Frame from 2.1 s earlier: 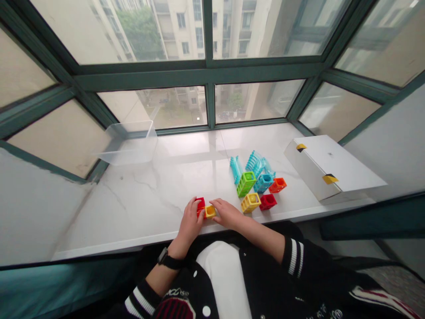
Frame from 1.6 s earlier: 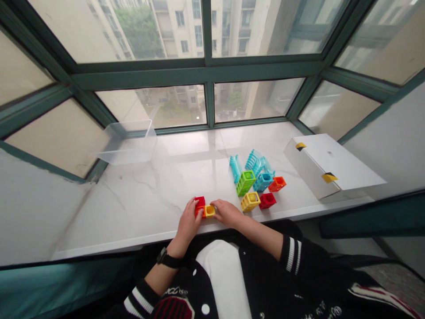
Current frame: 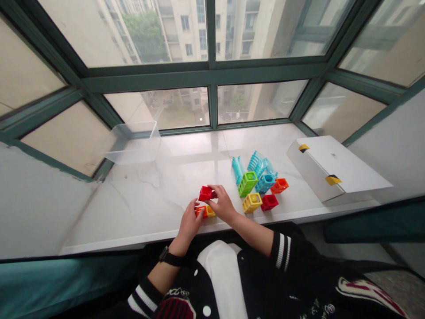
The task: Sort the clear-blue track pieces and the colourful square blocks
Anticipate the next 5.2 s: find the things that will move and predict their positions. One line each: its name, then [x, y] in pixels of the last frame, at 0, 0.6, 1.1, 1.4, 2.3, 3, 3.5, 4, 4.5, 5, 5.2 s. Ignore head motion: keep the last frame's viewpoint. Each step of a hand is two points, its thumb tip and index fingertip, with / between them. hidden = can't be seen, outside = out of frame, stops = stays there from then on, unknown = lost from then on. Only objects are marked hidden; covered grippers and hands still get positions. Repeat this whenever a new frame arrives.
red square block: [206, 193] [214, 205] [215, 199] [226, 196] [283, 194] [274, 197] stops
left hand: [202, 209]/[199, 199] [207, 207]/[214, 197] [217, 206]/[214, 194] [228, 207]/[225, 193] [231, 200]/[232, 191] [206, 209]/[206, 200] [205, 208]/[205, 201] [205, 210]/[205, 202] [205, 211]/[205, 202] [207, 213]/[206, 203] [207, 215]/[206, 203]
right hand: [206, 200]/[207, 186] [218, 210]/[216, 188] [222, 206]/[219, 191] [230, 200]/[227, 186] [275, 201]/[283, 185] [269, 202]/[275, 191] [265, 204]/[269, 195] [265, 203]/[269, 194] [265, 204]/[270, 194] [265, 205]/[272, 192] [271, 205]/[279, 189]

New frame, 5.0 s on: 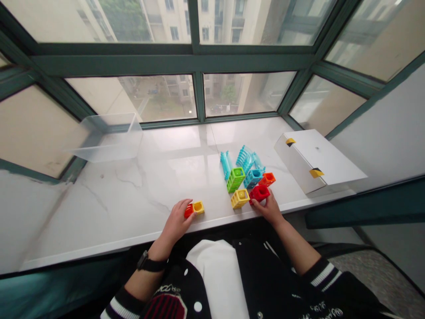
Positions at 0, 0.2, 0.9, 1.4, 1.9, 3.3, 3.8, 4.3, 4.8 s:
orange square block: [189, 210] [189, 210] [189, 210] [188, 213] [182, 210] [195, 205] [203, 204] [249, 193] [289, 177]
left hand: [195, 212]/[194, 201] [195, 214]/[194, 201] [194, 213]/[194, 204] [192, 216]/[193, 203] [188, 212]/[186, 202] [196, 211]/[191, 198] [203, 213]/[196, 198] [211, 205]/[207, 187] [203, 211]/[198, 195]
right hand: [253, 200]/[260, 187] [259, 200]/[267, 183] [215, 208]/[208, 197] [204, 212]/[197, 203] [205, 212]/[200, 203] [197, 213]/[198, 193] [203, 212]/[204, 188] [240, 202]/[245, 178] [279, 184]/[287, 172]

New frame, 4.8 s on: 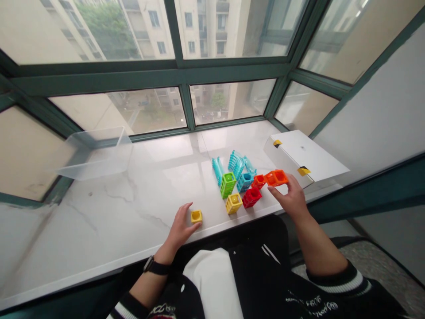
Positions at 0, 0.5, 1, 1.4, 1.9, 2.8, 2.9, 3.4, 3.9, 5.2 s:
orange square block: [276, 178] [267, 175] [262, 177] stops
left hand: [198, 220]/[192, 204] [196, 220]/[195, 211] [196, 220]/[195, 211] [196, 220]/[195, 211] [196, 220]/[195, 211] [197, 219]/[195, 211] [197, 219]/[195, 211] [196, 220]/[195, 211] [195, 220]/[194, 208] [197, 219]/[202, 208]
right hand: [269, 186]/[275, 173] [262, 180]/[266, 172] [256, 183]/[261, 172] [256, 182]/[260, 175] [256, 182]/[260, 175] [256, 182]/[260, 174] [256, 182]/[260, 175] [258, 186]/[262, 176] [275, 185]/[281, 171] [200, 224]/[195, 210]

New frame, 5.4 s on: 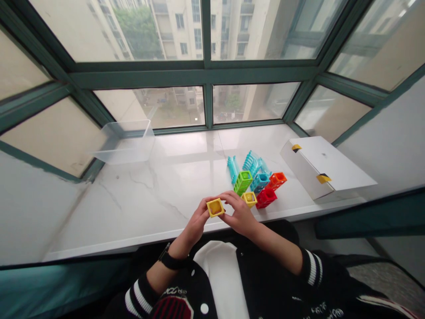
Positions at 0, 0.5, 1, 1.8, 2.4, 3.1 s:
yellow square block: [215, 207] [226, 201] [266, 192] [255, 194] stops
left hand: [212, 209]/[215, 199] [224, 211]/[221, 195] [245, 210]/[240, 195] [244, 208]/[242, 198] stops
right hand: [219, 211]/[215, 200] [228, 207]/[225, 191] [266, 198]/[267, 185] [257, 200]/[257, 187] [256, 201]/[254, 188] [258, 200]/[257, 183]

